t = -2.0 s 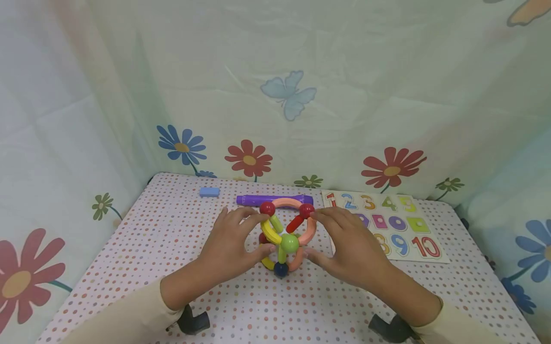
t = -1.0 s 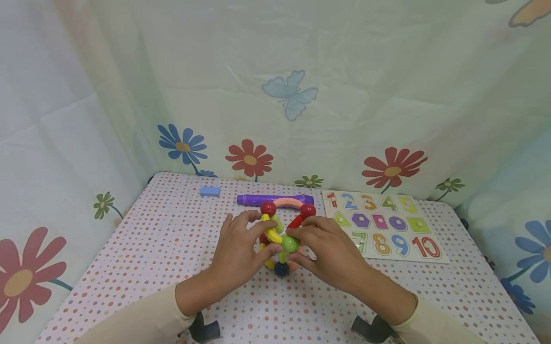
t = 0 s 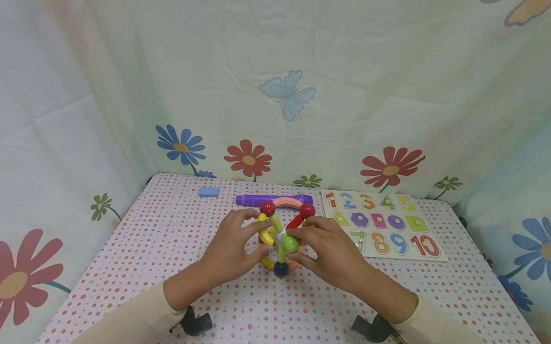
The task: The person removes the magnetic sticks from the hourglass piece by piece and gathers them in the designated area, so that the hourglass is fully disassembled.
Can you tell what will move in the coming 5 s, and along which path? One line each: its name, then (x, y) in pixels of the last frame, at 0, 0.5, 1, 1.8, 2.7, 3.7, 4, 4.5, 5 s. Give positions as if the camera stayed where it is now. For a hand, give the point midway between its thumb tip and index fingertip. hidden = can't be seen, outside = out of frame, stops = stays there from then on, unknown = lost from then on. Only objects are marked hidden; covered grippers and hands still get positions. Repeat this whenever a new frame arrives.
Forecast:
yellow curved magnetic stick: (264, 231) (263, 230) (257, 232) (226, 231) (204, 232) stops
left hand: (284, 237) (283, 239) (276, 238) (242, 234) (219, 234) (229, 224) (252, 215) (279, 208) (280, 211)

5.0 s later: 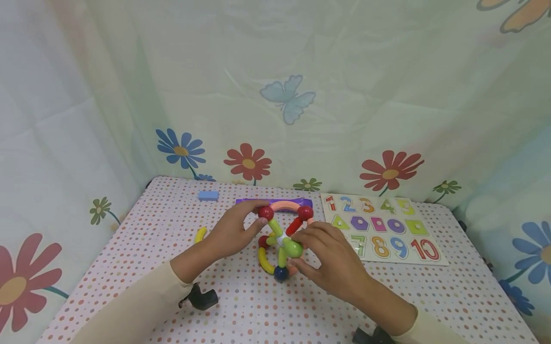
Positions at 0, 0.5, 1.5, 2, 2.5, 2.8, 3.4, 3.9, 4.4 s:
green magnetic ball: (294, 249) (306, 246) (315, 230) (314, 223) stops
light green straight magnetic stick: (287, 244) (293, 242) (298, 234) (297, 232) stops
pink curved magnetic stick: hidden (309, 217) (302, 209) (299, 207) (297, 205) (297, 205) (297, 205) (294, 206) (298, 205)
left hand: (280, 215) (274, 220) (267, 234) (269, 241) (269, 241) (267, 220) (292, 206) (291, 210) (296, 213)
right hand: (304, 253) (317, 249) (330, 231) (329, 224) (325, 221) (323, 222) (321, 222) stops

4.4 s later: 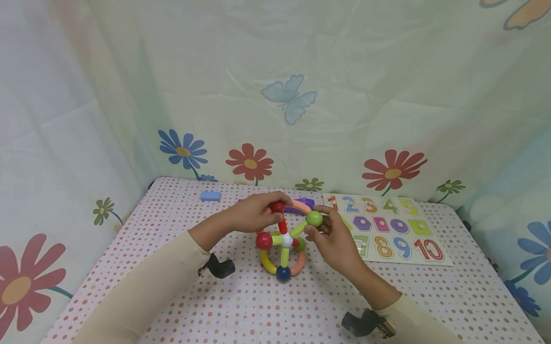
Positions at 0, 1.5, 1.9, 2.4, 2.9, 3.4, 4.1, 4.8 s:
green magnetic ball: (314, 219) (335, 216) (331, 215) (320, 216) (317, 218) (318, 221) stops
pink curved magnetic stick: (300, 205) (289, 210) stops
right hand: (322, 219) (342, 212) (340, 212) (331, 217) (329, 219) (329, 222) (328, 219) (316, 228)

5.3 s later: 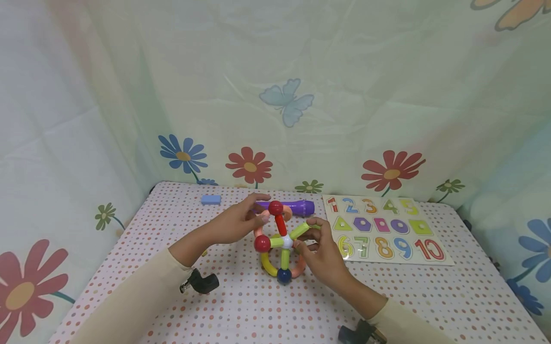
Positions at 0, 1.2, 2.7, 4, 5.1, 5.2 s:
light green straight magnetic stick: (300, 230) (300, 229) (356, 259) (377, 282) stops
left hand: (282, 209) (273, 230) stops
right hand: (313, 232) (312, 231) (367, 262) (386, 285) (295, 253) (287, 253)

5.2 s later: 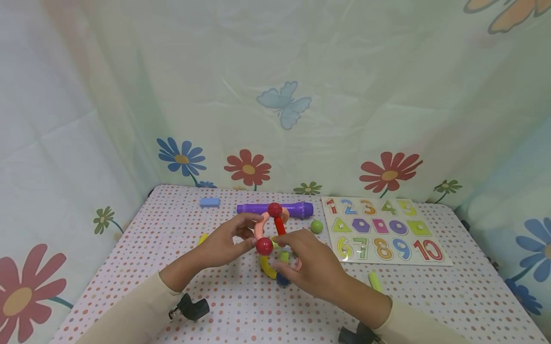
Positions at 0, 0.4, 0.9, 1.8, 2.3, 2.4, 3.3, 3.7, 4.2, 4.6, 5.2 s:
pink curved magnetic stick: (285, 215) (284, 215) (281, 214) hidden hidden hidden (261, 242) (260, 238) (257, 230) (257, 225) (245, 230)
left hand: (273, 232) (273, 232) (273, 229) (276, 219) (277, 220) (277, 220) (275, 229) (272, 227) (276, 226) (276, 228) (261, 230)
right hand: (285, 255) (277, 252) (281, 250) (297, 247) (311, 239) (313, 237) (321, 222) stops

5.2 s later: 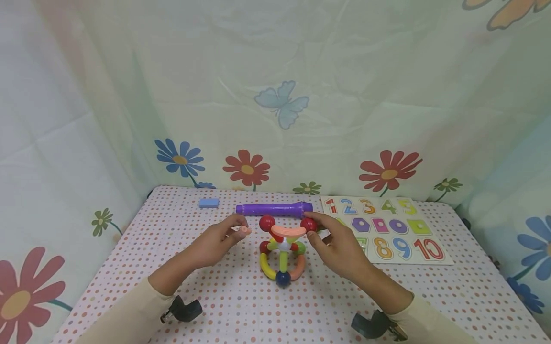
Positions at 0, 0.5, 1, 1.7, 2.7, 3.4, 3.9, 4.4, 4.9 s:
pink curved magnetic stick: (244, 230) (226, 239) (213, 242) (207, 246) hidden (207, 245) stops
left hand: (260, 231) (243, 238) (230, 243) (223, 241) (244, 227) (284, 228) (285, 225) (284, 223) (280, 218)
right hand: (319, 224) (319, 225) (319, 225) (319, 225) (319, 226) (318, 229) (317, 230) (317, 231) (313, 240)

